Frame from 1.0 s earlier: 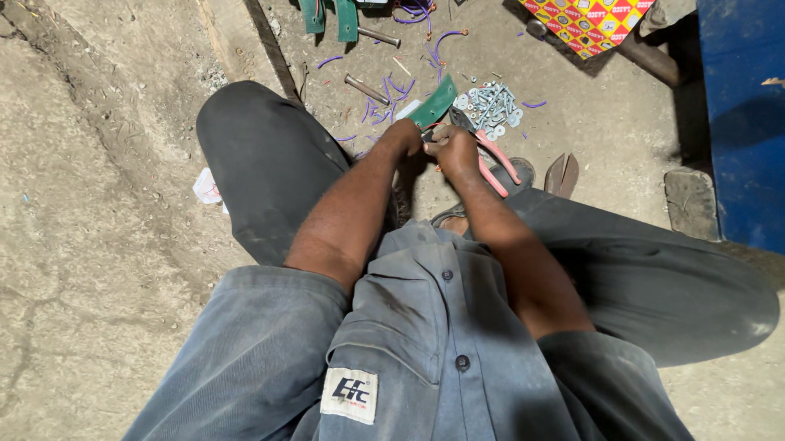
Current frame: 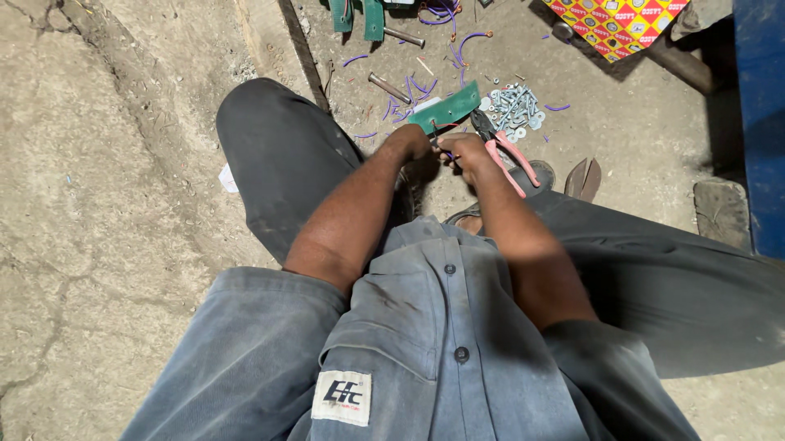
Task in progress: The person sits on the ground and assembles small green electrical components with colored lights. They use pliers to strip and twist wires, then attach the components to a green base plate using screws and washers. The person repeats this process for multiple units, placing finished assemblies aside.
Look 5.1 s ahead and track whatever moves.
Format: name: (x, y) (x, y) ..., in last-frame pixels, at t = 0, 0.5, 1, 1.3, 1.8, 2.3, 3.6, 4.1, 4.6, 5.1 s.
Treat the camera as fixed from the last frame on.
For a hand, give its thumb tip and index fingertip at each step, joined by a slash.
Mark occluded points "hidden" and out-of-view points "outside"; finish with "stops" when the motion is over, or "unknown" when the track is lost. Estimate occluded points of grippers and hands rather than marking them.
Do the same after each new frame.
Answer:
green light unit on green base plate with wire: (444, 110) (447, 111) (450, 107) (459, 107) (460, 108) (446, 93) (426, 117) stops
left hand: (430, 153)/(423, 147) (434, 154)/(426, 155) (445, 131)/(438, 145) (460, 134)/(453, 139) (441, 114)/(432, 107) (433, 112)/(427, 102) (471, 123)/(469, 121) (473, 135)/(476, 129) (487, 134)/(487, 131) (475, 114)/(473, 112)
right hand: (437, 141)/(434, 142) (434, 143)/(432, 142) (443, 133)/(436, 128) (447, 137)/(440, 134) (446, 138)/(438, 145) (436, 136)/(430, 142) (510, 158)/(516, 146) (494, 154)/(499, 150) (502, 139)/(500, 132) (488, 116)/(483, 109)

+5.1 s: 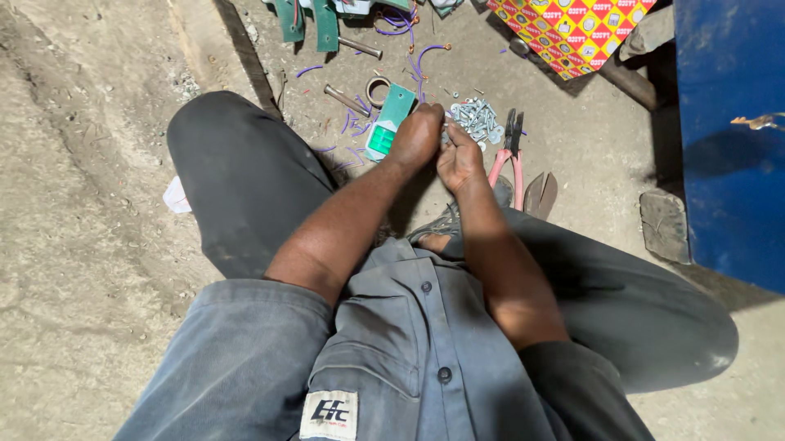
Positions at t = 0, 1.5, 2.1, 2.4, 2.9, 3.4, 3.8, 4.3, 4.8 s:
green light unit on green base plate with wire: (389, 124) (410, 101) (408, 104) (400, 122) (403, 128) (382, 124) (391, 130) stops
left hand: (438, 120)/(436, 117) (410, 105)/(405, 98) (409, 98)/(407, 90) (423, 80)/(411, 67) (428, 66)/(425, 59) (379, 51)/(398, 38) (394, 56)/(405, 48) (396, 45)/(407, 32) (401, 63)/(415, 46)
right hand: (452, 120)/(446, 113) (432, 111)/(433, 100) (422, 104)/(430, 101) (433, 87)/(441, 82) (438, 77)/(449, 72) (434, 86)/(428, 106) (432, 78)/(434, 73) (427, 92)/(431, 83) (421, 84)/(421, 71)

